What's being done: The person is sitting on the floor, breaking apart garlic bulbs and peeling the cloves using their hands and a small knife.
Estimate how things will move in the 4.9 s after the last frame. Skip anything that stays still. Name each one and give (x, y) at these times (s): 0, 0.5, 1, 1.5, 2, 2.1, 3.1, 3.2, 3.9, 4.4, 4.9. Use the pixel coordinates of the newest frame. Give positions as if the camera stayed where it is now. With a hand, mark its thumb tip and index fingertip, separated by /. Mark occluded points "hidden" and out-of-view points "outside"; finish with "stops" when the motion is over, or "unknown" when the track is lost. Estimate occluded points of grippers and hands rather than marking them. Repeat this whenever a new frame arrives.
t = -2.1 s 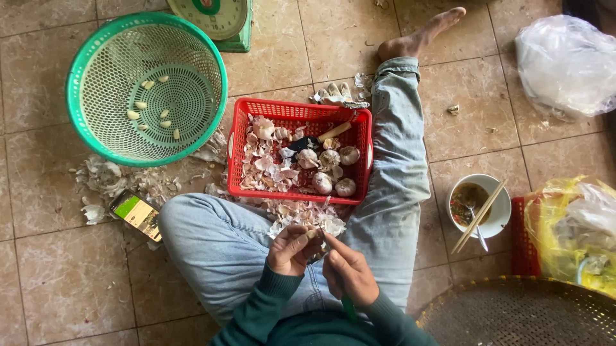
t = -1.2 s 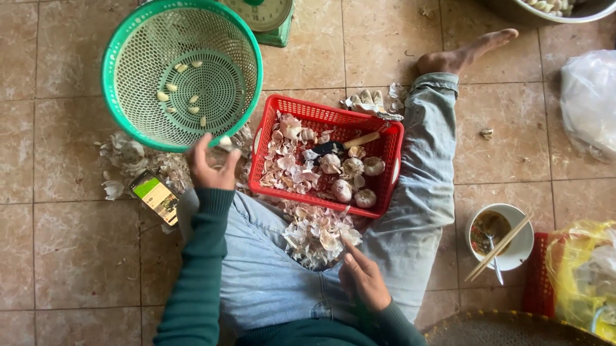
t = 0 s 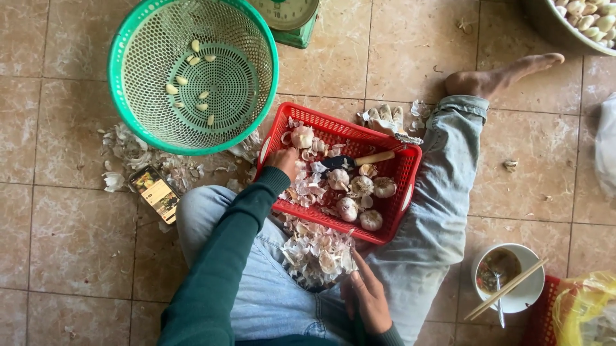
small knife with green handle: (354, 284) (351, 290) (348, 307) (344, 313) (334, 327) (336, 327) (361, 325) (363, 323) (372, 319) (369, 302) (347, 295)
small garlic piece: (292, 154) (303, 183) (307, 221) (319, 252) (317, 273) (318, 272) hidden hidden hidden hidden hidden
left hand: (289, 169)/(292, 158) (299, 185)/(302, 178) (303, 229)/(306, 211) (316, 261)/(312, 254) (311, 279)/(309, 271) (311, 279)/(309, 270) (314, 207)/(320, 198) (326, 205)/(325, 198) (349, 181)/(345, 174) (367, 173)/(369, 170) (329, 283)/(332, 268)
right hand: (354, 272)/(354, 249) (348, 275)/(348, 249) (340, 280)/(340, 248) (345, 291)/(334, 258) (332, 298)/(323, 266) (333, 297)/(324, 266) (369, 291)/(366, 264) (371, 291)/(369, 265) (377, 287)/(372, 263) (375, 284)/(365, 265) (337, 280)/(340, 258)

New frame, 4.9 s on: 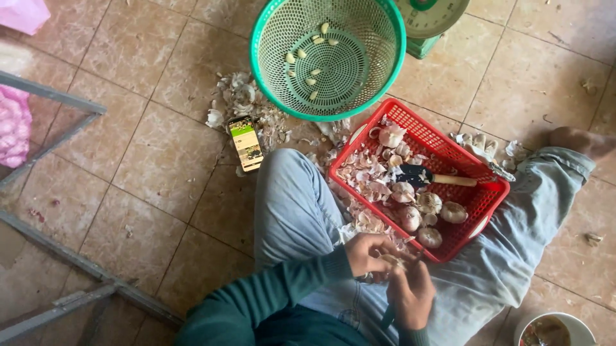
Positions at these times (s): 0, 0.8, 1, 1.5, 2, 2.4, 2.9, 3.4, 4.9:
small knife with green handle: (401, 288) (392, 289) (390, 292) (422, 304) (398, 297) (398, 299) (397, 302) (396, 304) (371, 300)
garlic clove: (396, 259) (381, 269) (378, 272) (411, 289) (382, 277) (382, 278) (383, 282) (377, 281) (364, 262)
left hand: (390, 269)/(397, 257) (369, 277)/(381, 264) (361, 277)/(374, 266) (352, 279)/(364, 270) (377, 290)/(383, 272) (375, 293)/(382, 272) (374, 296)/(383, 277) (370, 293)/(381, 278) (361, 261)/(365, 251)
right hand: (396, 270)/(403, 253) (385, 279)/(383, 271) (383, 283)/(378, 272) (417, 292)/(410, 283) (387, 284)/(388, 279) (385, 283)/(385, 283) (385, 286)/(386, 287) (385, 288)/(384, 291) (367, 298)/(375, 264)

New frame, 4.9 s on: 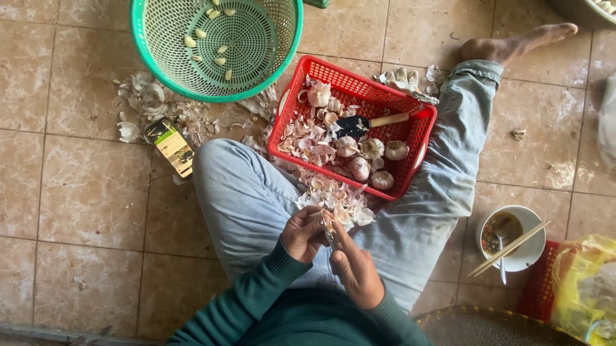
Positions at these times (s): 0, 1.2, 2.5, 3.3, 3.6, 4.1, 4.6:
small knife with green handle: (339, 255) (378, 255) (353, 271) (355, 268) (349, 269) (349, 268) (370, 265)
garlic clove: (325, 222) (333, 231) (335, 233) (331, 232) (331, 241) (327, 240) (333, 243)
left hand: (322, 222)/(324, 212) (328, 235)/(333, 218) (333, 241)/(329, 224) (326, 234)/(331, 219) (325, 238)/(332, 227) (322, 239)/(328, 229) (326, 244)/(332, 230)
right hand: (334, 254)/(335, 221) (372, 236)/(378, 206) (353, 245)/(341, 221) (352, 263)/(348, 225) (345, 270)/(339, 227) (341, 270)/(337, 230) (366, 250)/(364, 219)

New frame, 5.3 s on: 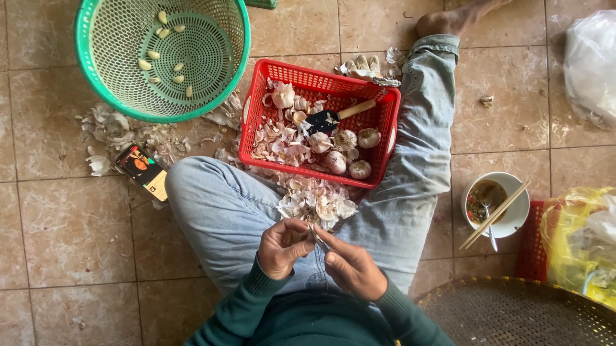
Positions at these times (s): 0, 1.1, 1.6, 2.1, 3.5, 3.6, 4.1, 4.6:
small knife with green handle: (330, 258) (337, 263) (346, 262) (345, 260) (355, 251) (355, 247) (355, 229) (346, 224)
garlic clove: (310, 235) (311, 237) (311, 226) (310, 231) (202, 83) (179, 33) stops
left hand: (310, 248)/(306, 229) (307, 243)/(303, 230) (308, 236)/(305, 215) (317, 242)/(309, 225) (183, 104)/(194, 99) (190, 107)/(197, 106) (131, 180)/(130, 178) (154, 164)/(146, 175)
right hand: (327, 259)/(316, 227) (332, 243)/(316, 222) (339, 240)/(333, 215) (334, 251)/(331, 216) (349, 226)/(342, 218) (347, 224)/(344, 220) (344, 222)/(339, 225) (332, 224)/(328, 220)

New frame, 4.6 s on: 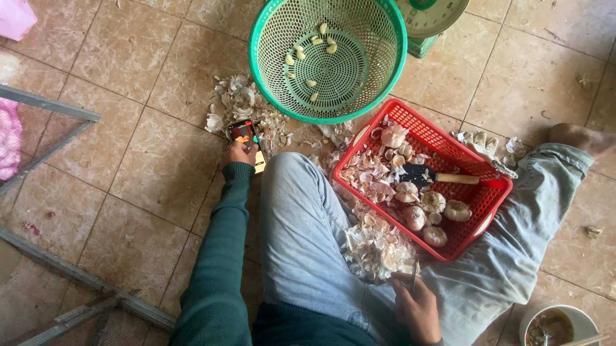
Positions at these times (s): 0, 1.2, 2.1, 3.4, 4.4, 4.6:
small knife with green handle: (411, 291) (413, 320) (401, 312) (422, 325) (397, 309) (400, 307)
garlic clove: hidden (375, 258) (385, 276) (382, 278) (380, 274) (384, 288)
left hand: (255, 147)/(245, 153) (373, 268)/(378, 249) (378, 270)/(384, 264) (374, 282)/(383, 265) (377, 283)/(372, 272) (382, 289)/(378, 277)
right hand: (397, 284)/(393, 277) (409, 303)/(412, 268) (395, 309)/(400, 272) (419, 307)/(428, 274) (389, 311)/(397, 276) (397, 302)/(399, 275)

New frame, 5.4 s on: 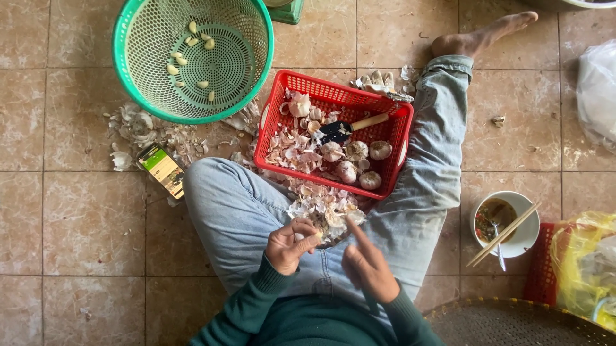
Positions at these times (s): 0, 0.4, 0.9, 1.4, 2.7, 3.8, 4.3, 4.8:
small knife with green handle: (356, 261) (339, 260) (336, 260) (331, 258) (338, 262) (355, 262) (353, 259) (336, 261)
garlic clove: (317, 235) (314, 235) (321, 241) (312, 240) (307, 235) (216, 151) (224, 52) (224, 52)
unpeeled garlic clove: (297, 237) (294, 237) (287, 239) (283, 235) hidden hidden (278, 187) (317, 223)
left hand: (316, 242)/(313, 236) (315, 245)/(313, 236) (300, 248)/(301, 233) (293, 243)/(294, 230) (319, 247)/(317, 230) (242, 161)/(234, 149) (278, 188)/(282, 172) (317, 229)/(316, 220)
right hand: (349, 246)/(349, 214) (330, 261)/(328, 224) (329, 266)/(318, 238) (326, 265)/(319, 239) (329, 265)/(329, 229) (346, 238)/(343, 215) (343, 240)/(341, 212) (331, 244)/(324, 214)

